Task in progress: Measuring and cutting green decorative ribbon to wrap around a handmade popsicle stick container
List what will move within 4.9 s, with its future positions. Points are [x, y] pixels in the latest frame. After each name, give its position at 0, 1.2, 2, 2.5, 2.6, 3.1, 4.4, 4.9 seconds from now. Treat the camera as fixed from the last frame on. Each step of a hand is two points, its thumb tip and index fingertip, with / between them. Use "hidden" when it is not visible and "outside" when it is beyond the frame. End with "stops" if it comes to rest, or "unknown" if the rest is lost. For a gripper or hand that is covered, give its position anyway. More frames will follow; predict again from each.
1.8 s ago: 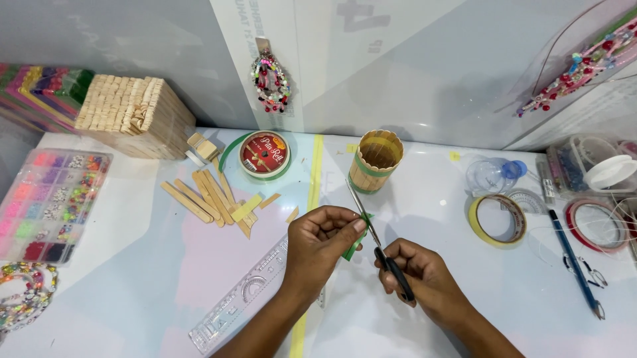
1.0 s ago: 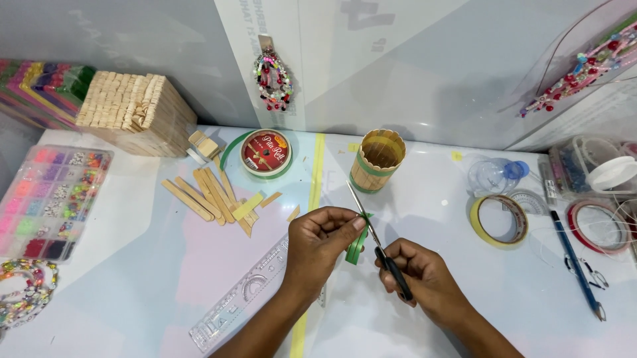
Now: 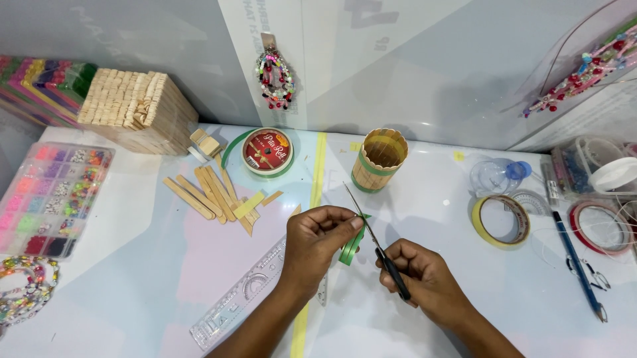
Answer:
black-handled scissors: [377, 245] [397, 234] [416, 234] [426, 226] [441, 218] [463, 211] [444, 219] [424, 225]
short green ribbon piece: [353, 241] [357, 236] [372, 238] [392, 236] [404, 228] [425, 218] [408, 232] [397, 244]
left hand: [361, 223]/[361, 221] [361, 223]/[361, 222] [373, 227]/[371, 223] [363, 217]/[367, 214] [358, 215]/[367, 215] [384, 251]/[387, 257] [369, 257]/[384, 257] [366, 233]/[373, 220]
right hand: [381, 275]/[380, 269] [395, 262]/[394, 255] [378, 261]/[386, 243] [391, 254]/[404, 239] [403, 248]/[416, 235] [423, 235]/[437, 225] [409, 250]/[426, 239] [404, 261]/[417, 245]

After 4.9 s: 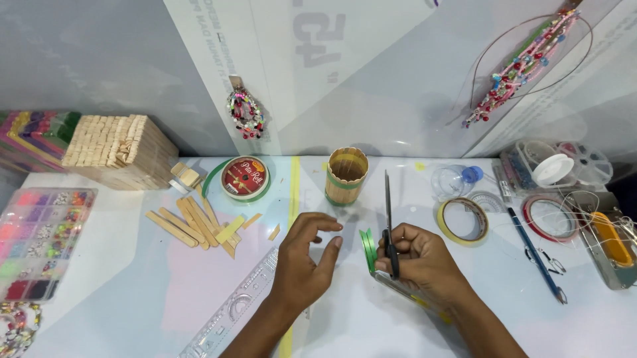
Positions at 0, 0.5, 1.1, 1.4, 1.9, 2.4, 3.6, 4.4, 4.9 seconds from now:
black-handled scissors: [390, 231] [380, 241] [391, 223] [396, 227] [402, 229] [406, 228] [412, 226] [408, 231] [357, 252]
short green ribbon piece: [368, 251] [358, 270] [354, 246] [353, 245] [368, 257] [370, 256] [366, 259] [354, 245] [316, 222]
left hand: [336, 242]/[341, 230] [362, 266]/[360, 232] [349, 252]/[353, 235] [349, 249]/[351, 247] [362, 262]/[360, 268] [364, 264]/[365, 261] [339, 235]/[343, 247] [358, 250]/[358, 253] [317, 223]/[318, 233]
right hand: [376, 265]/[386, 250] [369, 275]/[378, 259] [379, 254]/[381, 245] [373, 258]/[387, 246] [378, 257]/[396, 250] [380, 255]/[402, 249] [384, 256]/[396, 244] [374, 255]/[384, 245] [358, 277]/[358, 277]

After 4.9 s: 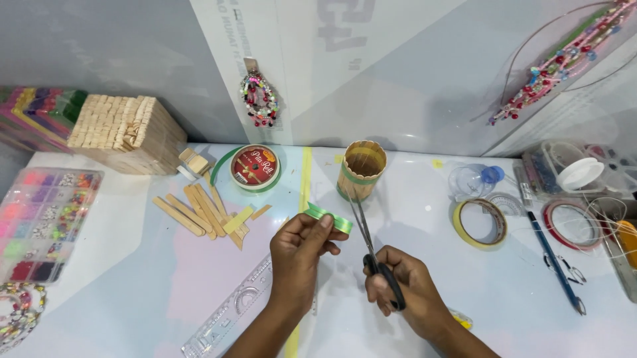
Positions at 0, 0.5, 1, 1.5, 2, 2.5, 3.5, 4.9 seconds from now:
black-handled scissors: [370, 251] [363, 257] [393, 247] [418, 226] [367, 256] [364, 254] stops
short green ribbon piece: [329, 218] [328, 218] [351, 245] [349, 234] [331, 217] stops
left hand: [330, 218]/[332, 229] [331, 219]/[329, 230] [353, 248]/[345, 254] [353, 238]/[346, 246] [335, 220]/[334, 227] stops
right hand: [371, 277]/[369, 276] [364, 283]/[369, 281] [389, 273]/[390, 261] [402, 255]/[410, 236] [369, 279]/[369, 278] stops

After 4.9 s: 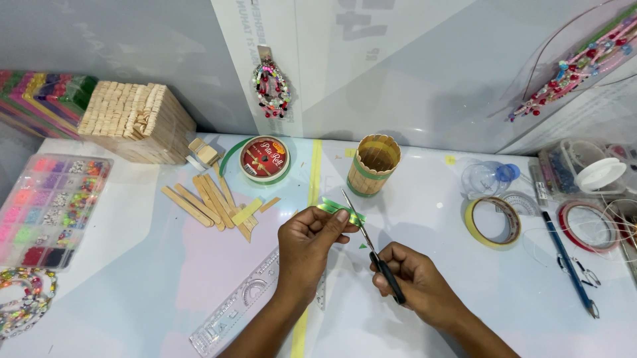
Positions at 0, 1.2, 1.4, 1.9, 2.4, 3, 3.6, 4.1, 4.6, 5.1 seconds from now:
short green ribbon piece: [342, 211] [341, 209] [341, 209] [341, 209] [342, 215] [344, 217] [345, 222] [357, 232] [359, 236] [357, 239]
left hand: [347, 214]/[342, 224] [345, 213]/[343, 222] [345, 213]/[343, 221] [345, 213]/[341, 223] [350, 218]/[339, 201] [352, 221]/[342, 203] [353, 223]/[345, 209] [360, 227]/[357, 222] [361, 229]/[359, 217] [360, 229]/[358, 216]

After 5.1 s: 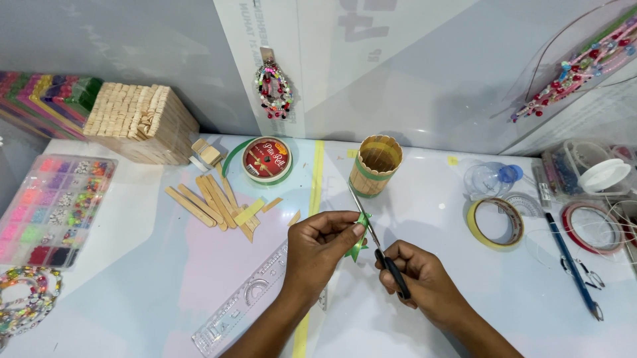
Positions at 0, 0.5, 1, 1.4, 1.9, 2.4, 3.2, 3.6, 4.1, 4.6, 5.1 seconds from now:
black-handled scissors: [378, 245] [377, 244] [377, 243] [406, 230] [443, 213] [446, 218] stops
short green ribbon piece: [358, 239] [356, 238] [356, 237] [359, 234] [368, 228] [387, 256] [394, 267] [390, 260] [382, 258] [392, 247] [389, 245]
left hand: [362, 229]/[360, 216] [362, 228]/[360, 216] [361, 229]/[359, 217] [362, 228]/[358, 214] [365, 232]/[359, 205] [385, 259]/[384, 223] [383, 255]/[377, 220] [373, 234]/[366, 261] [383, 248]/[383, 251] [388, 251]/[389, 246] [389, 254]/[388, 240]
right hand: [381, 275]/[381, 270] [378, 273]/[380, 270] [379, 273]/[381, 270] [400, 256]/[400, 247] [443, 236]/[468, 233] [432, 245]/[434, 236] [392, 273]/[395, 270] [400, 266]/[398, 264] [392, 272]/[390, 267] [396, 255]/[398, 258] [394, 252]/[398, 257]

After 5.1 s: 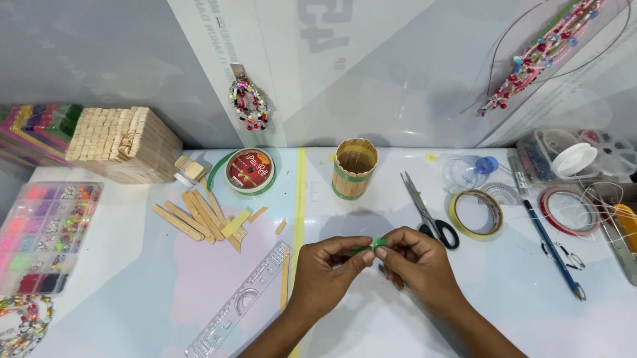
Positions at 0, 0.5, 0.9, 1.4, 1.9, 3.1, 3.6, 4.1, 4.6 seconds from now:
short green ribbon piece: [372, 245] [375, 246] [366, 238] [372, 243] [366, 244] [373, 249] [372, 248] [377, 246] [387, 241]
left hand: [372, 253]/[371, 240] [363, 247]/[358, 222] [353, 239]/[348, 217] [364, 247]/[359, 222] [360, 239]/[360, 252] [369, 258]/[368, 255] [371, 257]/[371, 254] [369, 254]/[374, 244] [369, 257]/[376, 250]
right hand: [377, 251]/[381, 255] [377, 251]/[374, 243] [400, 229]/[403, 242] [380, 251]/[376, 244] [381, 253]/[374, 243] [374, 255]/[378, 253] [377, 250]/[376, 253] [377, 249]/[378, 251] [379, 249]/[381, 250]

